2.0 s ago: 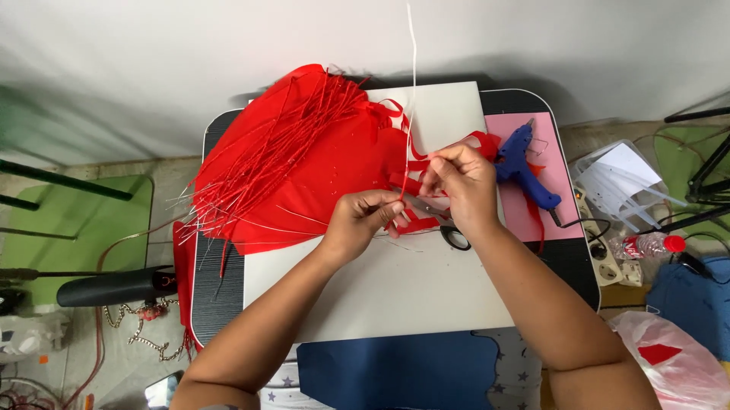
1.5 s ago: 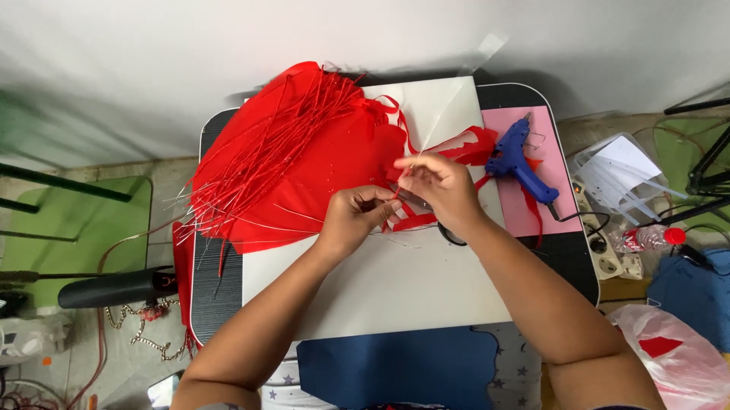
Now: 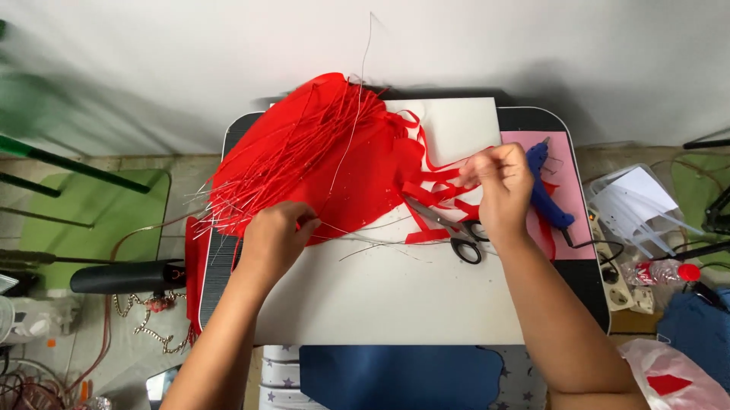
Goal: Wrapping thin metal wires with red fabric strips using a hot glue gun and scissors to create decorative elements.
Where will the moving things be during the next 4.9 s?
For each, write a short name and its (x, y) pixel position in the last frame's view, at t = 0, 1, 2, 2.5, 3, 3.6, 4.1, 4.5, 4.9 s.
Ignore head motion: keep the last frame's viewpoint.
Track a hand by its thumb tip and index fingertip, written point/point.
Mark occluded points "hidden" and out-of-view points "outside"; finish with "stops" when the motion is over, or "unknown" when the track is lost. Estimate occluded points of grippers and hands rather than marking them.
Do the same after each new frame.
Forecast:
thin metal wire with red-wrapped end: (348, 146) (373, 130) (369, 139) (357, 155) (373, 152) (477, 157) (446, 163) (425, 157) (426, 164)
left hand: (313, 226)/(312, 222) (397, 182)/(388, 179) (371, 166)/(376, 179) (329, 192)/(314, 196) (345, 201)/(341, 198) (398, 187)/(426, 216) (417, 220)/(425, 220) (417, 214)/(424, 213) (414, 214)/(422, 216)
right hand: (478, 154)/(479, 163) (484, 167)/(416, 164) (501, 148)/(487, 180) (521, 144)/(530, 183) (484, 154)/(485, 191) (456, 170)/(446, 176) (428, 195)/(430, 184) (421, 193)/(419, 195) (437, 188)/(432, 209)

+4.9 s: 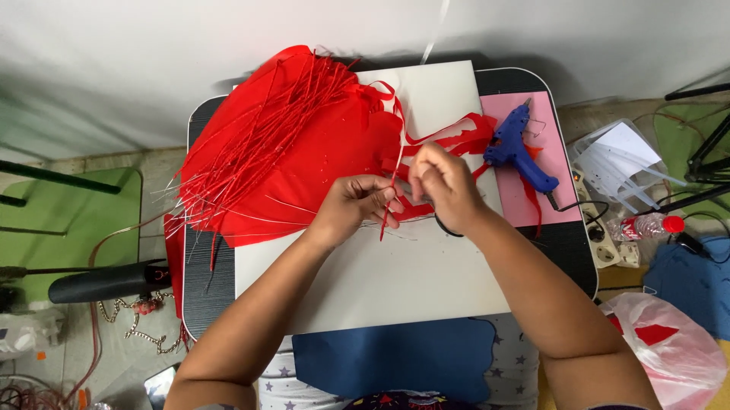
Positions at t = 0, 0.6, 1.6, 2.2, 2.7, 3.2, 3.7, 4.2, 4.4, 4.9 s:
thin metal wire with red-wrapped end: (403, 137) (402, 127) (403, 126) (367, 95) (366, 91) (381, 105) (381, 107) (384, 107) stops
blue hot glue gun: (516, 148) (516, 148) (516, 148) (509, 139) (493, 125) (417, 161) (414, 161) (423, 159) (420, 164) (427, 159)
left hand: (395, 192)/(403, 192) (394, 194)/(402, 195) (394, 194)/(402, 195) (350, 166)/(354, 159) (352, 159)/(349, 153) (362, 168)/(358, 158) stops
right hand: (416, 161)/(413, 184) (398, 172)/(394, 171) (423, 160)/(423, 167) (503, 163)/(531, 140) (482, 164)/(460, 159) (425, 183)/(420, 186) (425, 182)/(422, 188) (428, 177)/(429, 188) (421, 183)/(423, 187) (430, 179)/(429, 183)

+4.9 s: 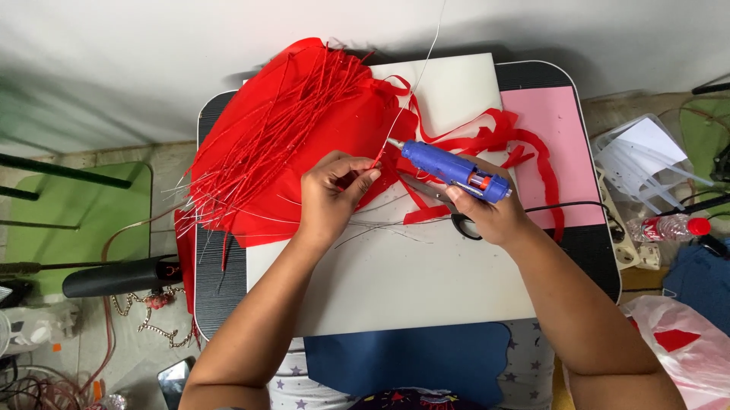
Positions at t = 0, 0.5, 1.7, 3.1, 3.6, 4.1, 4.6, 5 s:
blue hot glue gun: (454, 170) (453, 173) (453, 174) (550, 107) (455, 181) (452, 182) (454, 178) (449, 182)
right hand: (449, 183)/(448, 187) (447, 184)/(444, 184) (446, 184)/(445, 187) (533, 133)/(527, 121) (435, 187)/(449, 180) (431, 190)/(445, 182) (434, 188)/(449, 180) (438, 193)/(460, 180)

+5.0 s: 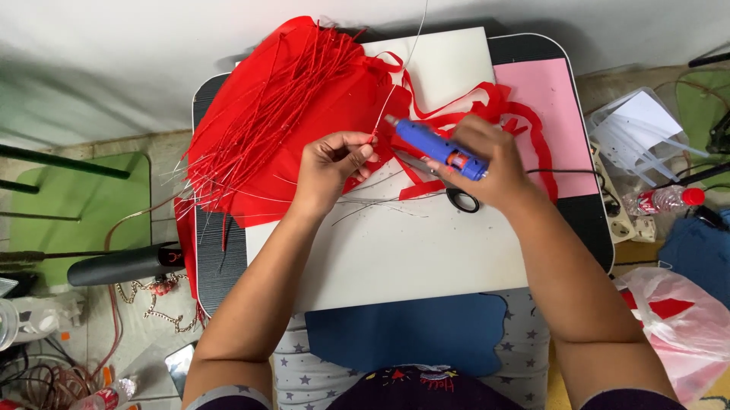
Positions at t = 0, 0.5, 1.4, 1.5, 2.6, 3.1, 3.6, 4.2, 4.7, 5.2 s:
thin metal wire with red-wrapped end: (399, 81) (379, 78) (379, 92) (384, 85) (409, 96) (403, 97) (333, 67) (365, 72) (332, 64) (351, 69)
blue hot glue gun: (440, 149) (554, 111) (548, 123) stops
short red fabric strip: (421, 189) (421, 189) (410, 169) (400, 153) (396, 146) (405, 144) (438, 227) stops
medium-length red fabric strip: hidden hidden hidden hidden hidden hidden (412, 150) (409, 159) (507, 259) (427, 247)
long red fabric strip: (459, 98) (459, 98) (459, 98) (459, 98) (459, 98) (459, 98) (459, 98) (459, 98) (459, 98) (412, 88)
left hand: (372, 149)/(372, 140) (349, 134)/(355, 132) (365, 144)/(369, 139) (368, 145)/(372, 141) (382, 157)/(388, 155) (379, 154)/(385, 152) (330, 123)/(339, 121) (352, 135)/(359, 131) (325, 126)/(335, 122) (337, 130)/(348, 129)
right hand: (431, 164)/(453, 150) (542, 137)/(571, 115) (409, 161)/(405, 159) (405, 149)/(403, 142) (398, 138)/(398, 140) (407, 137)/(411, 138) (400, 128)/(404, 123) (376, 135)/(376, 134) (456, 226)/(425, 219) (407, 76)/(408, 71)

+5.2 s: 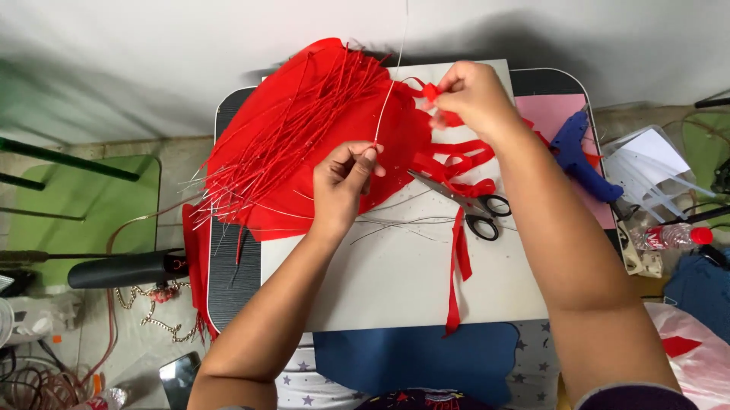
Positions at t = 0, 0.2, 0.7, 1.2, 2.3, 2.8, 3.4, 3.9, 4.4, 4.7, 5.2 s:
thin metal wire with red-wrapped end: (389, 93) (395, 92) (403, 94) (406, 97) (416, 109) (448, 122) (410, 86) (435, 93) (410, 101) (418, 111) (464, 134)
long red fabric strip: (451, 116) (458, 122) (491, 144) (483, 143) (448, 152) (485, 145) (453, 153) (490, 143) (487, 147) (495, 145) (462, 162)
left hand: (370, 152)/(380, 150) (377, 153)/(383, 149) (383, 159)/(389, 155) (391, 161)/(395, 157) (376, 151)/(380, 162) (386, 155)/(387, 164) (372, 152)/(371, 148) (387, 156)/(389, 157) (384, 156)/(389, 159) (390, 161)/(393, 160) (399, 181)/(400, 184)
right hand: (437, 102)/(439, 97) (427, 122)/(420, 122) (395, 147)/(390, 150) (398, 136)/(399, 156) (423, 131)/(434, 119) (386, 144)/(397, 150) (429, 127)/(432, 128) (392, 156)/(398, 150) (392, 151)/(390, 151) (396, 161)/(391, 151) (422, 157)/(400, 115)

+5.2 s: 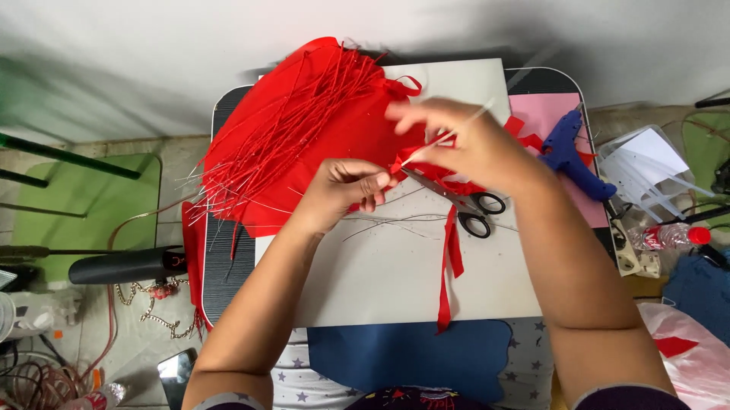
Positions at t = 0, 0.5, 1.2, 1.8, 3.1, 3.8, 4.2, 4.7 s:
thin metal wire with red-wrapped end: (454, 132) (447, 105) (467, 118) (449, 116) (441, 105) (454, 114) (460, 114) (460, 116)
blue hot glue gun: (567, 154) (567, 154) (567, 154) (567, 154) (563, 145) (490, 214) (473, 210) (470, 210)
long red fabric strip: (447, 159) (462, 150) (490, 138) (475, 138) (463, 143) (456, 142) stops
left hand: (390, 178)/(391, 182) (400, 177)/(397, 169) (404, 186)/(407, 171) (401, 183)/(400, 169) (391, 175)/(396, 160) (400, 177)/(400, 160) stops
right hand: (411, 155)/(389, 113) (417, 183)/(414, 163) (423, 149)/(409, 139) (417, 169)/(410, 166) (561, 174)/(583, 143) (473, 231)/(468, 230) (460, 219)/(466, 231) (453, 219)/(464, 235)

